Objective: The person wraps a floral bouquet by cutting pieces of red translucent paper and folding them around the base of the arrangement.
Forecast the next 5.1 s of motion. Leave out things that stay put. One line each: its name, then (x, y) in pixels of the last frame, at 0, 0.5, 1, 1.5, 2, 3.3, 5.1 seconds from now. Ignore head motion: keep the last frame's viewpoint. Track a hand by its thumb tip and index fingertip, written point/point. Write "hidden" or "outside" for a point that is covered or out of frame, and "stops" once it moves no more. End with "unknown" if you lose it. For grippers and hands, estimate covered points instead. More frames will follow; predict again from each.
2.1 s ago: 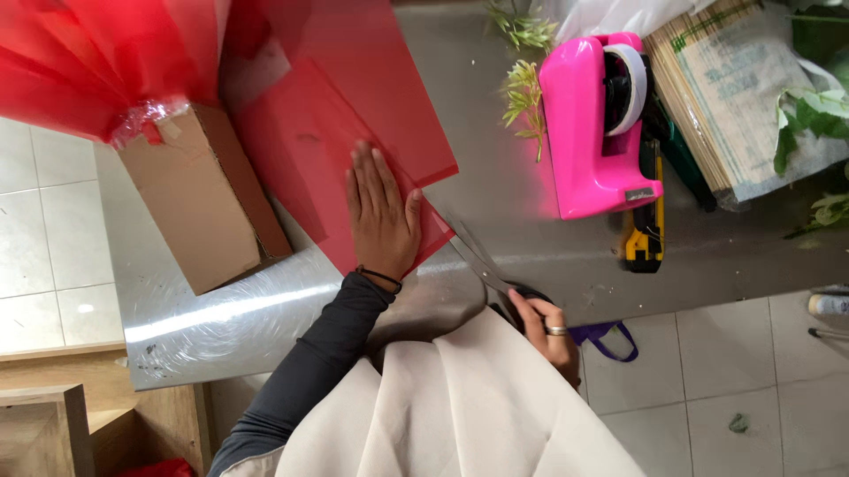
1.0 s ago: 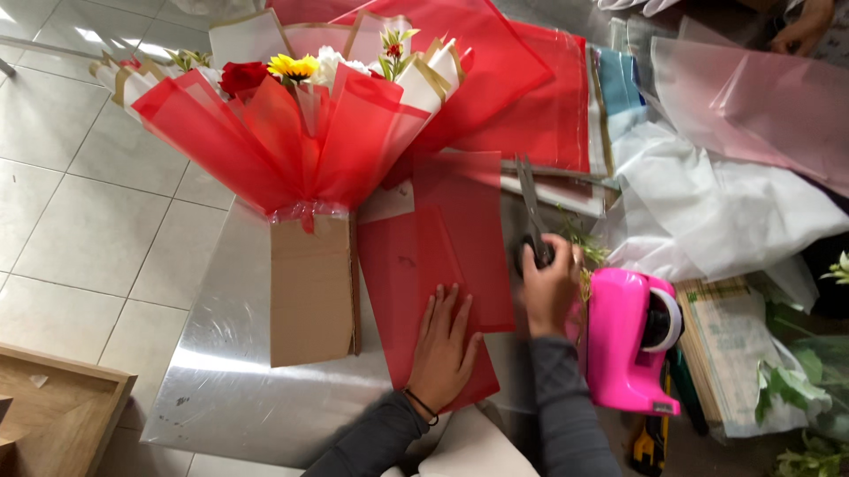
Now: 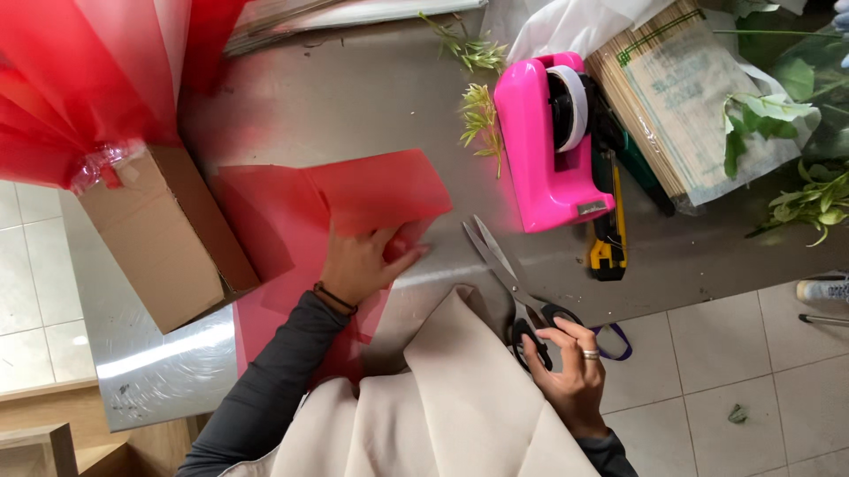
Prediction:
black-handled scissors: (519, 294) (530, 292) (533, 295) (515, 274) (481, 211) (459, 143) (459, 143)
red translucent paper strip: (378, 199) (386, 165) (411, 192) (407, 200) (403, 204) (167, 276) (167, 276)
large red translucent paper sheet: (285, 298) (285, 298) (285, 298) (285, 298) (285, 298) (241, 294) (116, 311)
small red translucent paper piece: (265, 219) (265, 219) (265, 219) (265, 219) (265, 219) (263, 240) (339, 472)
left hand: (423, 245)/(402, 217) (446, 154)/(418, 104) (447, 228)/(458, 177) (449, 193)/(442, 159) (451, 185)/(431, 141) (184, 229)/(23, 242) (207, 394)/(248, 397)
right hand: (527, 333)/(541, 333) (538, 332)/(552, 332) (540, 334)/(555, 336) (520, 311)/(533, 314) (479, 243)/(491, 249) (291, 237)/(281, 216) (389, 421)/(435, 391)

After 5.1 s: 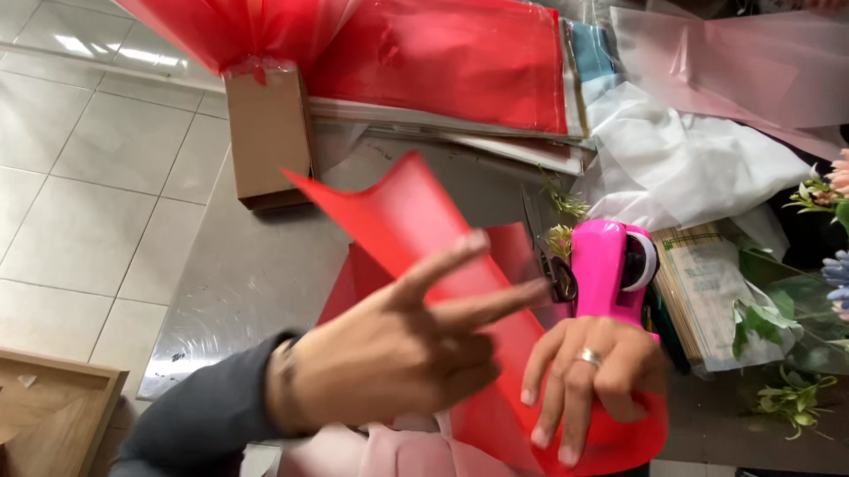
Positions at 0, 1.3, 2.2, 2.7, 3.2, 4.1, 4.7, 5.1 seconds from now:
red-wrapped bouquet with cardboard base: (260, 69) (260, 69) (260, 69) (260, 69) (260, 69) (260, 69) (260, 69) (224, 108)
large red translucent paper sheet: (444, 265) (345, 295) (339, 302) (361, 286) (363, 281) (391, 291) (394, 286) (397, 295)
small red translucent paper piece: (584, 417) (553, 265) (436, 275) (456, 284) (457, 279) (467, 276) (478, 276) (477, 276)
plastic pack of red paper: (438, 64) (438, 64) (438, 64) hidden hidden (452, 58) (401, 23) (383, 78)
left hand: (485, 340)/(483, 359) (358, 202)/(354, 192) (425, 275)/(411, 282) (439, 277)/(418, 285) (435, 271)/(413, 263) (489, 136)/(486, 99) (501, 28)/(480, 34) (250, 123)/(207, 132)
right hand: (613, 396)/(621, 397) (646, 235)/(649, 229) (481, 328)/(489, 332) (493, 352)/(513, 349) (493, 362)/(510, 360) (514, 359)/(517, 361) (526, 354)/(527, 357) (524, 358)/(529, 358)

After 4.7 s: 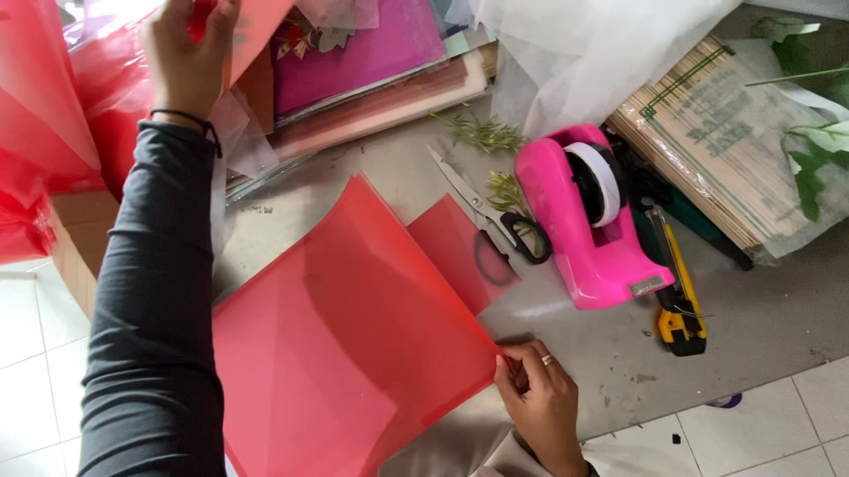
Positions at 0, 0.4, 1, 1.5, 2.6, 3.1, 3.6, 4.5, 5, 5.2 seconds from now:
red-wrapped bouquet with cardboard base: (40, 219) (83, 269) hidden hidden outside outside outside (113, 314) stops
large red translucent paper sheet: (332, 351) (350, 348) (348, 340) (368, 292) (341, 331) (348, 322) (355, 326) (343, 309) (335, 318) (334, 321)
small red translucent paper piece: (398, 305) (407, 293) (403, 288) (440, 253) (418, 294) (425, 287) (427, 280) (422, 276) (408, 276) (409, 277)
plastic pack of red paper: (172, 53) (138, 345) stops
left hand: outside/(219, 20) (123, 260)/(106, 285) (157, 350)/(176, 346) (159, 450)/(193, 440) outside unknown
right hand: (501, 358)/(503, 361) (510, 352)/(515, 350) (508, 346)/(517, 345) (536, 310)/(544, 306) (510, 338)/(515, 314) (515, 328)/(517, 306) (520, 329)/(524, 303) (506, 320)/(517, 299) (513, 318)/(520, 306) (509, 317)/(517, 306)

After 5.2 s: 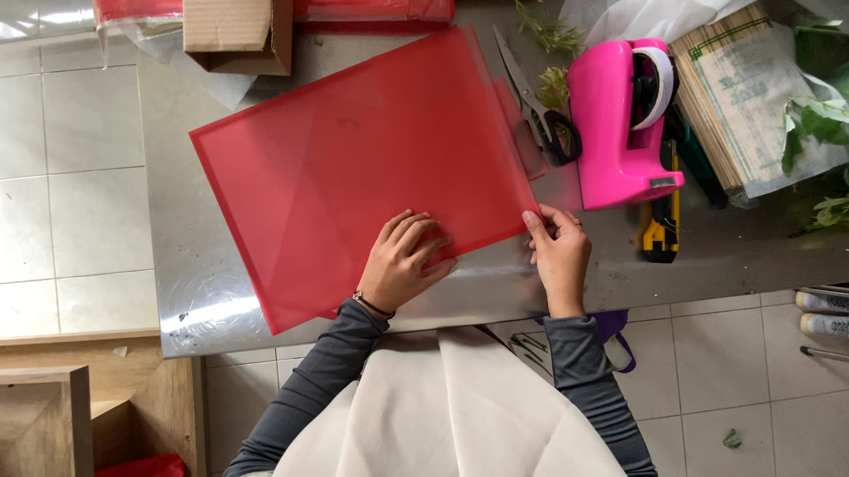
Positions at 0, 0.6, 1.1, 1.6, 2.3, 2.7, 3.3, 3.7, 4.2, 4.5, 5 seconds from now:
large red translucent paper sheet: (365, 179) (365, 182) (323, 209) (316, 215) (326, 204) (365, 196) (383, 198) (376, 189) (351, 206) stops
small red translucent paper piece: (464, 143) (462, 136) (362, 159) (343, 191) (310, 187) (231, 201) outside (450, 79) stops
left hand: (456, 256)/(447, 240) (452, 259)/(443, 247) (457, 277)/(444, 258) (449, 270)/(438, 282) (426, 264)/(408, 233) (206, 225)/(235, 194) outside (443, 200)/(447, 159) (420, 258)/(408, 224) (419, 261)/(407, 232) (411, 252)/(408, 224)
right hand: (528, 214)/(533, 210) (519, 211)/(520, 206) (404, 287)/(403, 279) (375, 333)/(372, 304) (446, 252)/(445, 265) (471, 258)/(470, 269) (488, 276)/(487, 296) (487, 269)/(485, 276) (476, 269)/(477, 244) (472, 269)/(472, 243) (428, 262)/(428, 223)

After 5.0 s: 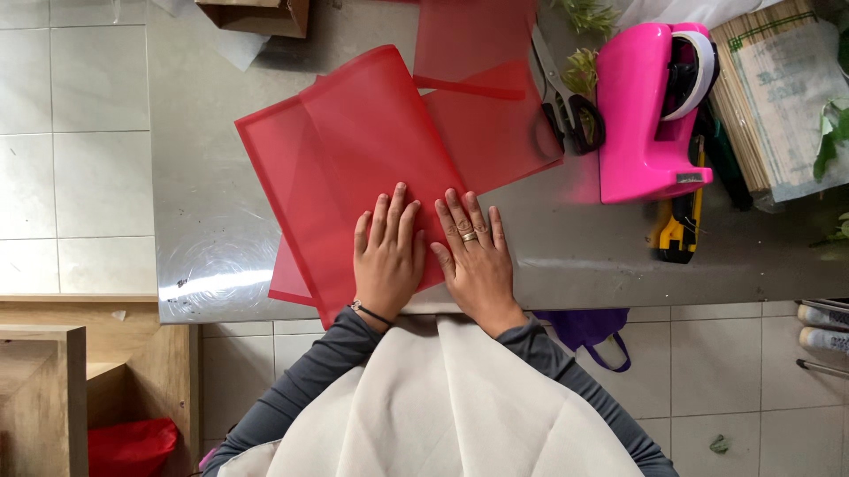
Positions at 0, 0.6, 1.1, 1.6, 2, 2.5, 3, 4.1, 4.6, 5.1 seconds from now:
black-handled scissors: (566, 98) (557, 95) (590, 149) (521, 334) (529, 321) (543, 320) (547, 323) (504, 284) (513, 291) (488, 247)
large red translucent paper sheet: (356, 179) (361, 184) (359, 184) (354, 179) (356, 179) (359, 179) (358, 176) (341, 176) stops
left hand: (417, 232)/(416, 203) (456, 213)/(446, 174) (449, 213)/(441, 174) (448, 213)/(440, 173) (448, 211)/(442, 171) (449, 211)/(441, 171) (451, 209)/(440, 170) (443, 205)/(430, 163) (463, 211)/(435, 165) (460, 210)/(427, 165)
right hand: (434, 244)/(438, 203) (568, 135)/(575, 112) (607, 205)/(627, 160) (532, 376)/(540, 346) (565, 373)/(551, 335) (579, 351)/(562, 329) (573, 359)/(564, 332) (531, 323)/(517, 294) (517, 323)/(522, 298) (495, 286)/(504, 260)

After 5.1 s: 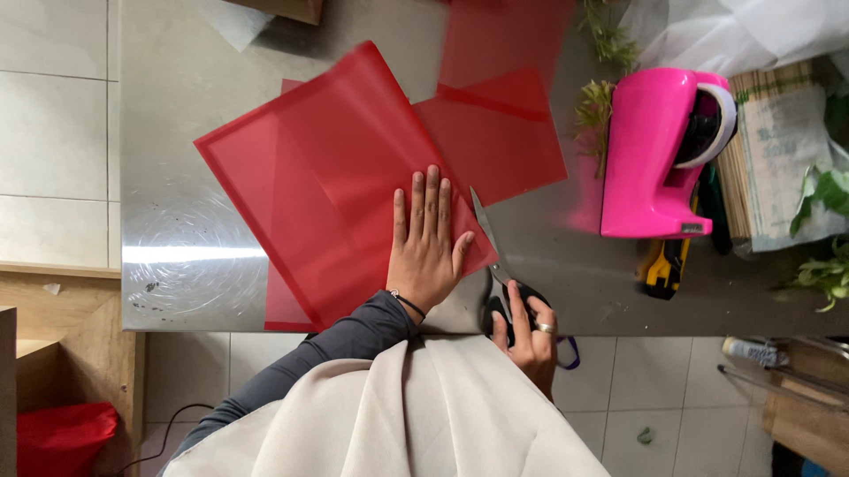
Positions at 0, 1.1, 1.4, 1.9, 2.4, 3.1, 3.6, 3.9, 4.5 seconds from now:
black-handled scissors: (500, 274) (588, 173) (587, 260) (530, 303) (528, 295) (530, 297) (527, 294) (529, 294) (510, 243)
large red translucent paper sheet: (345, 183) (337, 187) (322, 162) stops
red translucent paper piece: hidden hidden (376, 213) (395, 215) stops
left hand: (474, 232)/(445, 182) (443, 278)/(486, 266) (476, 200)/(487, 159) (475, 159)/(468, 117) (476, 160)/(468, 117) (476, 159)/(470, 115) (476, 160)/(469, 116) (475, 159)/(469, 116) (469, 157)/(453, 113)
right hand: (500, 311)/(512, 286) (573, 199)/(602, 170) (574, 288)/(602, 264) (528, 337)/(547, 315) (524, 327)/(542, 307) (526, 331)/(544, 312) (522, 327)/(542, 308) (524, 328)/(544, 308) (502, 277)/(525, 256)

